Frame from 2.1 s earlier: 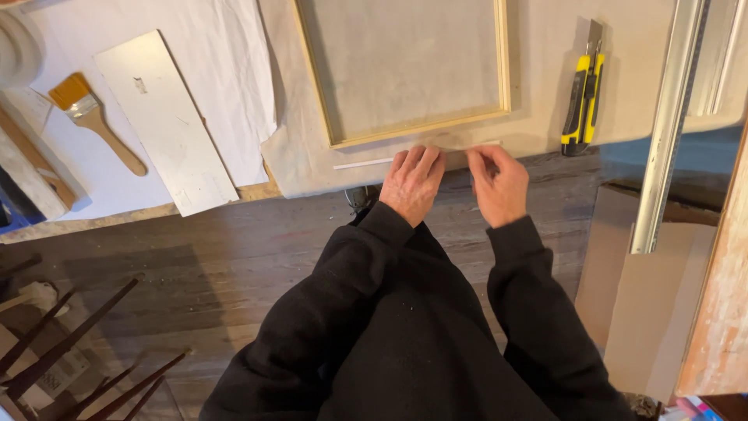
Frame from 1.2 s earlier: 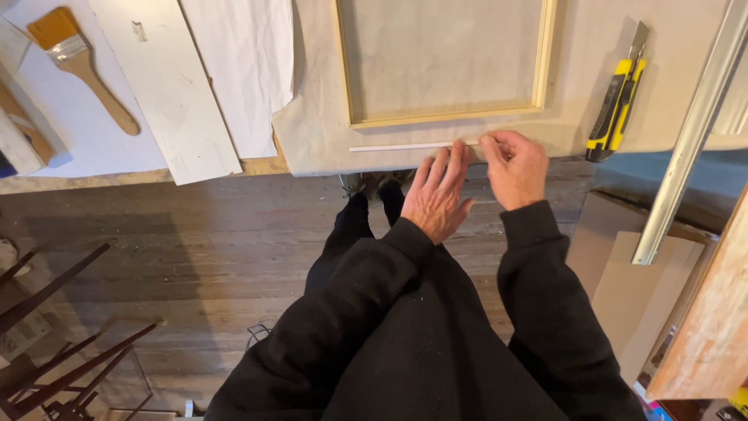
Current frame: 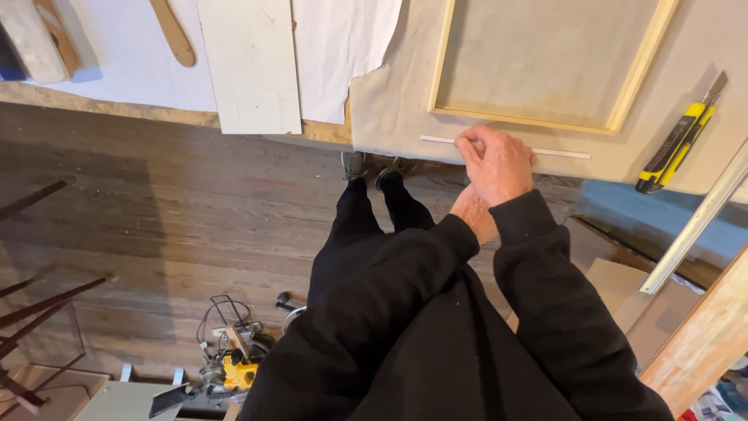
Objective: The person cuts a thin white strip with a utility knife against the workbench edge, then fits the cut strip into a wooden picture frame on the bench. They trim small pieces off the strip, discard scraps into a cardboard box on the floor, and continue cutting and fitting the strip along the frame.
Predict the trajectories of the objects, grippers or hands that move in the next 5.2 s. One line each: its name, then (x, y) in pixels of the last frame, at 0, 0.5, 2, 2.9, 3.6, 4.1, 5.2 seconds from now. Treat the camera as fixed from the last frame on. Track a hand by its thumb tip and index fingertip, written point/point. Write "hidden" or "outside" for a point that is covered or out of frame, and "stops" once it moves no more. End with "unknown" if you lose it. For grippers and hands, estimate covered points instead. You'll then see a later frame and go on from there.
short thin white strip: (505, 147) (508, 150) outside outside outside outside (96, 346)
left hand: (504, 195)/(498, 170) (485, 181)/(484, 160) outside outside outside outside/(54, 415) (117, 341)/(97, 302)
right hand: (461, 140)/(462, 142) (467, 142)/(470, 144) outside outside outside (117, 400)/(80, 420) (134, 389)/(114, 404)

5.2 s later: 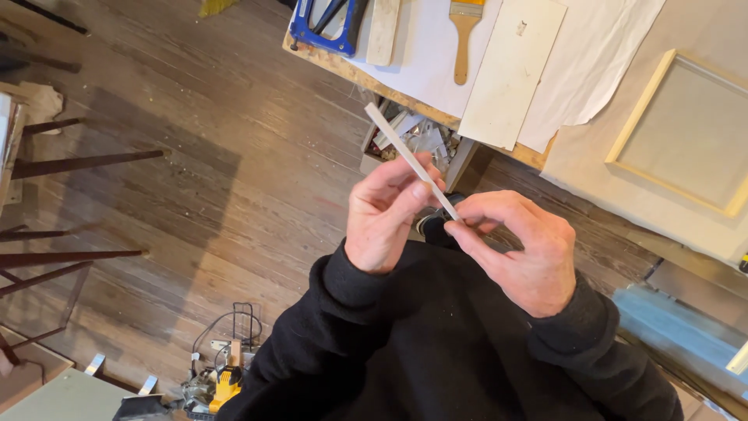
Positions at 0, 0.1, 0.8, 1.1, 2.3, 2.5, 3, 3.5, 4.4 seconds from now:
short thin white strip: (428, 181) (430, 180) (441, 193) (442, 196) (433, 197) (381, 176) (368, 174) (389, 182) (433, 167)
left hand: (427, 188)/(424, 156) (433, 196)/(431, 162) (446, 209)/(449, 182) (445, 210)/(449, 183) (431, 206)/(432, 177) (378, 181)/(378, 154) (364, 178)/(364, 152) (407, 213)/(418, 181) (478, 254)/(489, 237)
right hand: (452, 218)/(461, 214) (452, 221)/(458, 218) (460, 232)/(467, 227) (460, 236)/(470, 227) (455, 222)/(454, 219) (464, 200)/(467, 200) (483, 187)/(484, 179) (466, 270)/(470, 273) (526, 290)/(529, 291)

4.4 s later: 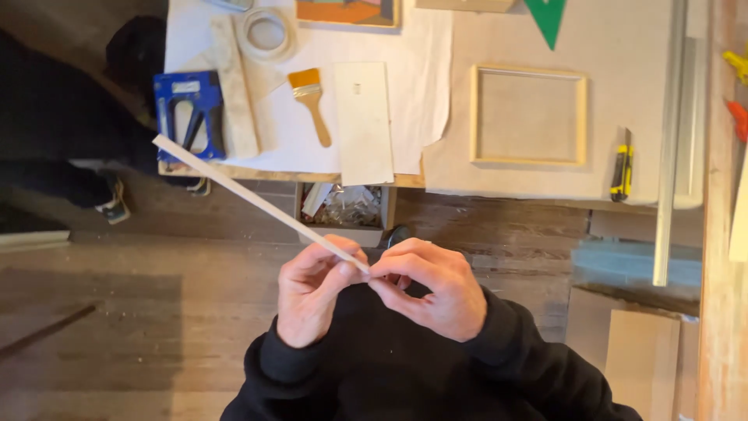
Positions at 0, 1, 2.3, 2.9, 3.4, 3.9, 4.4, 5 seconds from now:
short thin white strip: (275, 212) (289, 204) (262, 209) (235, 209) (374, 190) (504, 200) (546, 203) (501, 180)
left hand: (350, 267)/(355, 250) (351, 264)/(354, 243) (303, 247)/(308, 227) (282, 252)/(282, 235) (324, 242)/(332, 229) (446, 209)/(460, 196) (518, 199)/(526, 186) (498, 212)/(495, 179)
right hand: (375, 275)/(371, 273) (368, 285)/(372, 275) (374, 255)/(369, 253) (368, 221)/(368, 215) (445, 184)/(443, 177) (542, 208)/(536, 195) (581, 213)/(572, 208) (546, 183)/(541, 180)

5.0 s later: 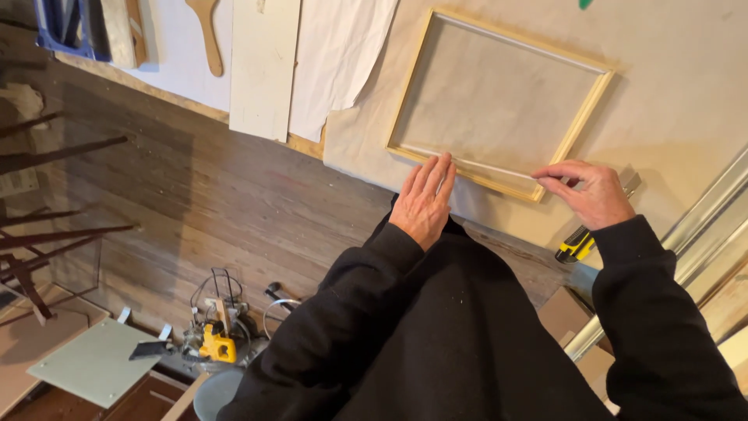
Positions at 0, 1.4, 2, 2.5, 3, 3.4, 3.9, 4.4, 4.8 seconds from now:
left hand: (442, 207)/(451, 163) (431, 173)/(446, 156) (431, 173)/(442, 155) (426, 161)/(438, 161) (428, 159)/(437, 163) (430, 159)/(436, 162) (429, 158)/(438, 154) stops
right hand: (543, 184)/(537, 176) (526, 190)/(522, 184) (531, 202)/(530, 186) (528, 203)/(526, 192) (531, 204)/(530, 194) (491, 190)/(494, 181) (466, 179)/(461, 164) (527, 193)/(528, 186) (526, 193)/(527, 186)

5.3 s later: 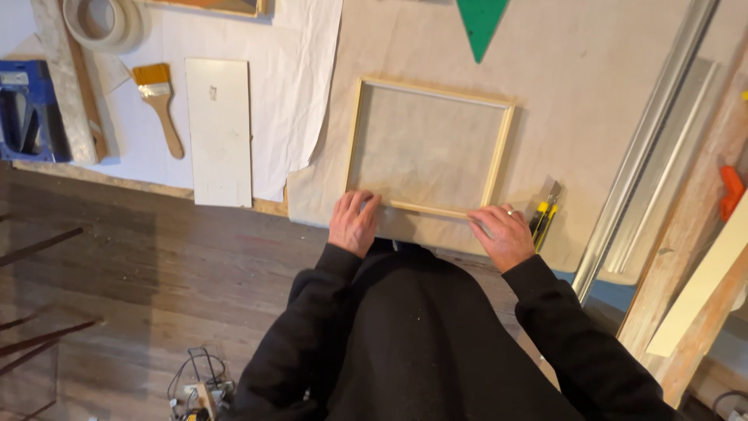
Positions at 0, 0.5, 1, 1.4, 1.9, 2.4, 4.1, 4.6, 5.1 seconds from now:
light wooden picture frame with glass: (427, 147) (434, 156) (433, 153) (446, 151) (435, 162) (448, 139) stops
long thin white strip: hidden hidden hidden hidden hidden hidden (694, 82) (563, 263) (562, 281)
left hand: (374, 205)/(381, 196) (434, 230)/(420, 213) (399, 214)/(372, 193) (391, 165)/(373, 138) (387, 163)/(371, 139) (380, 168)/(382, 154) (388, 187)/(380, 166) (450, 236)/(452, 215) (443, 247)/(445, 230)
right hand: (469, 223)/(468, 214) (433, 117)/(446, 94) (471, 150)/(491, 128) (475, 179)/(498, 161) (462, 186)/(482, 171) (620, 22)/(626, 2) outside/(747, 163) (615, 285)/(616, 272) (615, 305)/(617, 281)

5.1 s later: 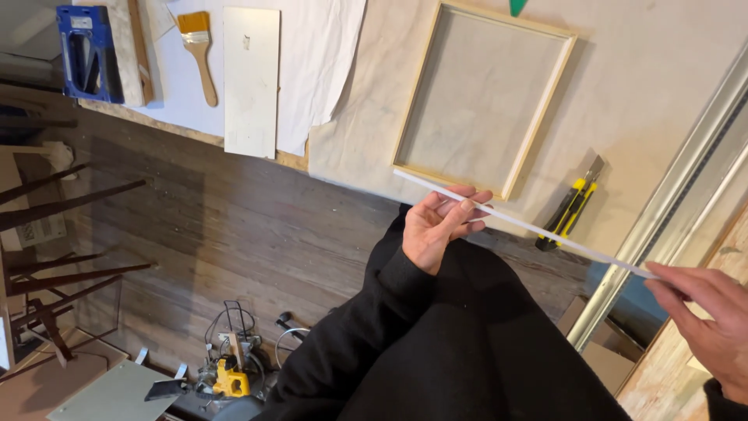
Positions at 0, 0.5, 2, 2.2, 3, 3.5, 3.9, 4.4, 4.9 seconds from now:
long thin white strip: (590, 254) (573, 227) (538, 238) (534, 240) (524, 251) (554, 218) (549, 212) (547, 212) (558, 220)
left hand: (464, 206)/(469, 191) (465, 201)/(471, 194) (365, 224)/(363, 211) (355, 225)/(355, 214) (303, 218)/(313, 224) (414, 214)/(415, 181) (422, 209)/(426, 174) (418, 209)/(422, 172) (484, 204)/(495, 195)
right hand: (651, 289)/(655, 263) (625, 252)/(623, 238) (617, 261)/(612, 247) (616, 262)/(611, 250) (588, 272)/(576, 256) (589, 238)/(586, 224) (583, 231)/(578, 218) (575, 231)/(572, 217) (571, 233)/(566, 219)

